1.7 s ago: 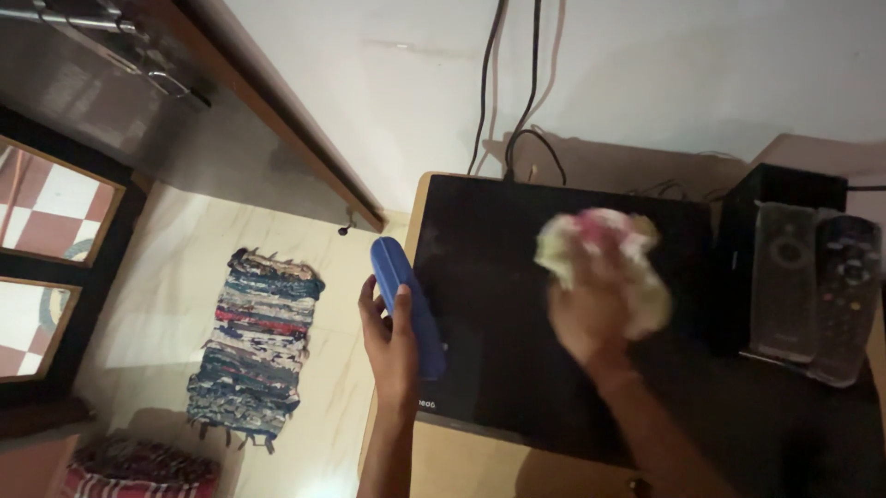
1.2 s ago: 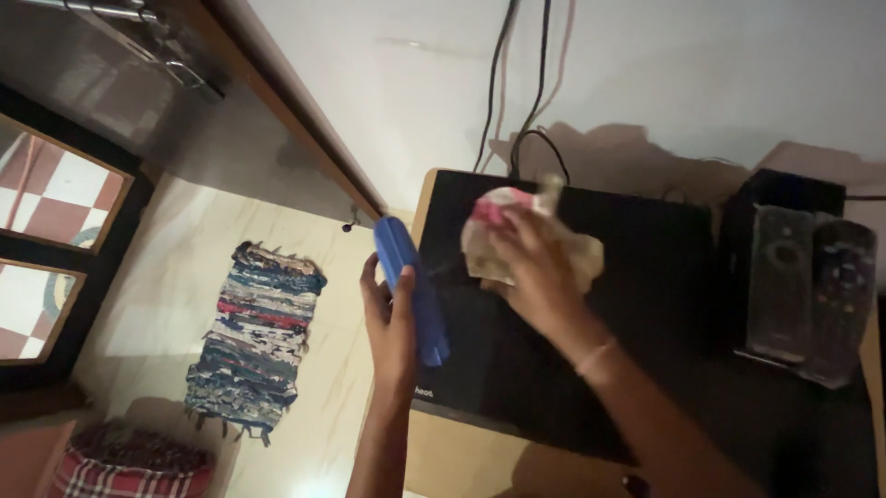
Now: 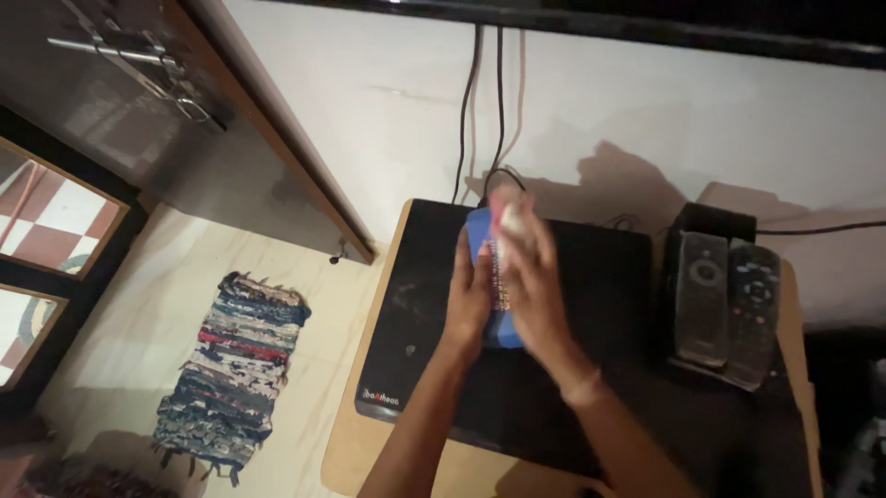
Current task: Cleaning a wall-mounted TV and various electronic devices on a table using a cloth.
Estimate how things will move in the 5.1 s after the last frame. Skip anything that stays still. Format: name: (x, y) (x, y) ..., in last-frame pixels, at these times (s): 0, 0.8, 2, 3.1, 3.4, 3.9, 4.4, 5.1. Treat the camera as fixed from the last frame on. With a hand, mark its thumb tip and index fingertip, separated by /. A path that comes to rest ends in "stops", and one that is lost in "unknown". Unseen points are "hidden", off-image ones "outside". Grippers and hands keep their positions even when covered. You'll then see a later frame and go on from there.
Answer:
pale yellow and pink cloth: (507, 214) (508, 205) (554, 336) (549, 294) (548, 296) (508, 280) (591, 259) (606, 240)
blue plastic case: (491, 277) (508, 278) (562, 250) (789, 311) (778, 320) stops
left hand: (484, 251)/(472, 227) (494, 243)/(495, 215) (533, 243)/(488, 208) (536, 296)/(522, 260) (536, 303)/(518, 259) (492, 315)/(483, 280) (477, 307)/(471, 285) (457, 307)/(452, 283)
right hand: (505, 262)/(495, 231) (505, 233)/(514, 191) (572, 277)/(564, 252) (788, 320)/(780, 320) (832, 322)/(829, 321) (518, 310)/(521, 279) (571, 290)/(585, 257) (583, 261)/(597, 223)

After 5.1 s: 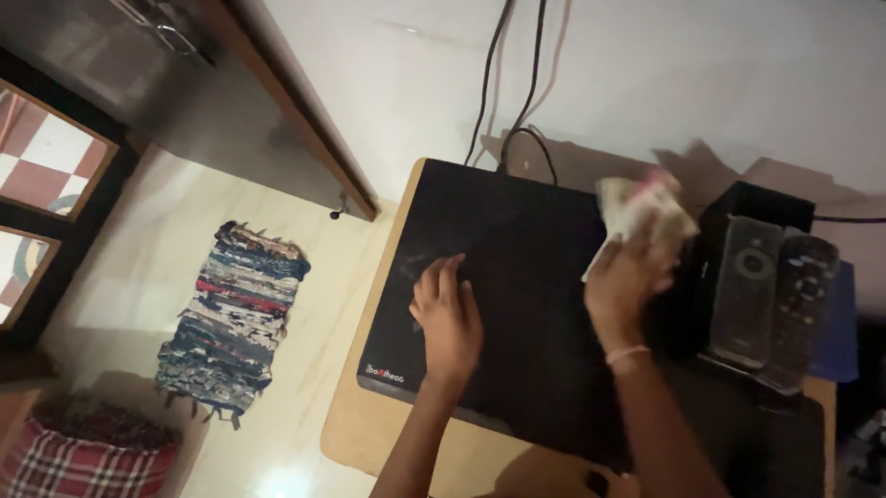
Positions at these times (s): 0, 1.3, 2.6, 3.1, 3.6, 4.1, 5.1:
pale yellow and pink cloth: (641, 219) (623, 245) (622, 237) (516, 226) (407, 201) (405, 190) (414, 252)
left hand: (466, 286)/(461, 259) (612, 282)/(605, 247) (652, 264)/(667, 221) (547, 248)/(546, 203) (453, 218)/(434, 164) (444, 207)/(415, 153) (458, 267)/(441, 217)
right hand: (611, 240)/(633, 198) (585, 289)/(637, 252) (668, 438)/(668, 430) (656, 402)/(637, 388) (614, 380)/(595, 369) (602, 379)/(584, 364) (643, 389)/(621, 377)

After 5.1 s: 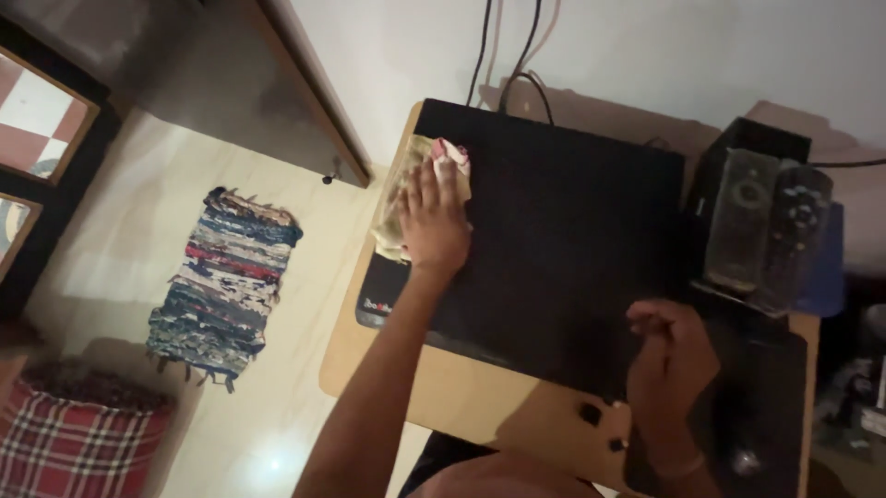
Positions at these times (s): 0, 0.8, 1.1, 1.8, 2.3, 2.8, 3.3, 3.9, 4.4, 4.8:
pale yellow and pink cloth: (422, 196) (559, 242) (602, 295) (602, 289) (609, 311) (602, 296) (572, 310) (462, 239) (435, 264) (442, 253)
left hand: (467, 212)/(449, 159) (594, 264)/(595, 217) (633, 333)/(651, 284) (608, 272)/(614, 247) (556, 262)/(564, 253) (543, 302)/(546, 282) (505, 314)/(504, 297) (339, 298)/(336, 282) (335, 297)/(333, 274) (341, 295)/(342, 273)
right hand: (659, 315)/(638, 304) (745, 366)/(719, 357) (745, 365)/(722, 357) (652, 320)/(654, 285) (572, 330)/(591, 276) (562, 303)/(583, 256) (535, 342)/(546, 282) (443, 252)/(430, 238) (415, 268)/(404, 261) (417, 278)/(406, 271)

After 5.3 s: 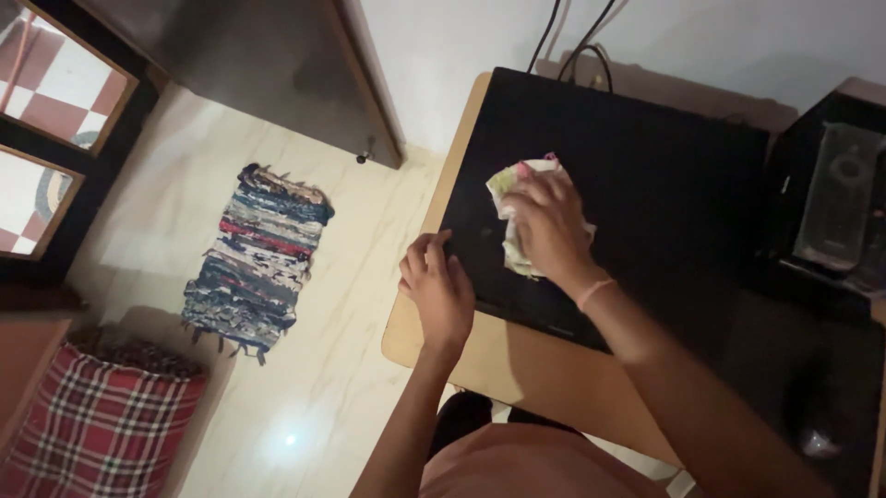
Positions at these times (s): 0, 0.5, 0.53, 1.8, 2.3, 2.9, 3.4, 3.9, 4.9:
pale yellow and pink cloth: (536, 212) (531, 240) (531, 236) (534, 252) (535, 237) (533, 246) (488, 246) (494, 255) (487, 240)
left hand: (454, 262)/(447, 232) (452, 258)/(444, 229) (452, 258)/(444, 229) (442, 256)/(438, 226) (442, 257)/(435, 225) (520, 260)/(509, 217) (500, 241)/(489, 208) (519, 266)/(496, 231) (526, 260)/(493, 219)
right hand: (506, 225)/(497, 214) (492, 244)/(491, 231) (492, 239)/(490, 226) (494, 250)/(488, 246) (498, 240)/(487, 237) (546, 219)/(538, 209) (602, 223)/(599, 208) (624, 238)/(620, 220) (643, 265)/(637, 251)

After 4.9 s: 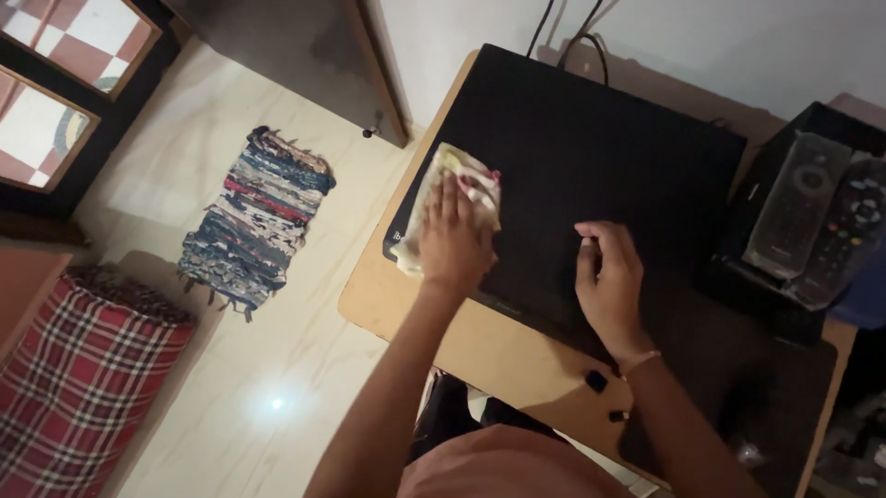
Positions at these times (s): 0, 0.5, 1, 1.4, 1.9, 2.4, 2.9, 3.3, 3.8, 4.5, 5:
pale yellow and pink cloth: (451, 208) (440, 223) (482, 240) (475, 161) (567, 144) (588, 190) (497, 172) (493, 143) (490, 121) (514, 114) (493, 126)
left hand: (486, 231)/(459, 189) (468, 243)/(441, 199) (506, 268)/(486, 223) (507, 178)/(480, 132) (589, 178)/(578, 116) (603, 201)/(591, 142) (523, 195)/(510, 144) (495, 126)/(492, 113) (471, 172)/(459, 126) (481, 170)/(464, 131) (487, 174)/(465, 135)
right hand: (588, 240)/(583, 225) (592, 240)/(586, 228) (590, 240)/(585, 229) (609, 244)/(608, 232) (631, 238)/(635, 223) (635, 222)/(636, 210) (560, 192)/(559, 177) (501, 121)/(505, 98) (470, 131)/(466, 102) (478, 122)/(492, 81) (457, 142)/(463, 95)

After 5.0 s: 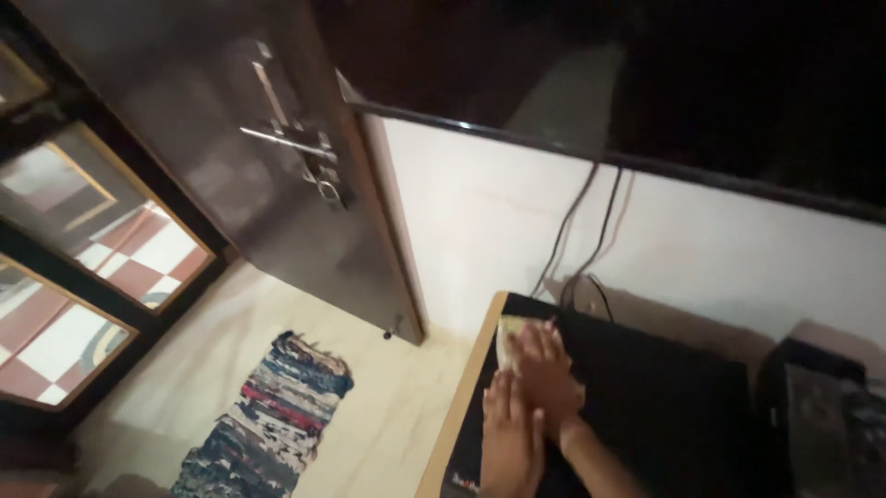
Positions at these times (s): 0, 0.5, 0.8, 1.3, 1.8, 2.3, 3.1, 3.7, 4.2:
pale yellow and pink cloth: (534, 357) (528, 368) (538, 350) (533, 386) (562, 354) (537, 380) (542, 352) (547, 342) (524, 360)
left hand: (537, 410)/(514, 371) (542, 407)/(513, 371) (541, 411)/(513, 376) (536, 415)/(512, 379) (530, 409)/(509, 377) (520, 413)/(501, 373) (509, 406)/(491, 372) (512, 408)/(494, 375) (517, 401)/(495, 372)
right hand: (501, 370)/(506, 329) (516, 380)/(510, 342) (507, 366)/(510, 327) (521, 384)/(513, 359) (544, 351)/(532, 339) (524, 360)/(507, 352) (528, 346)/(512, 335) (530, 339)/(515, 324) (516, 367)/(503, 335)

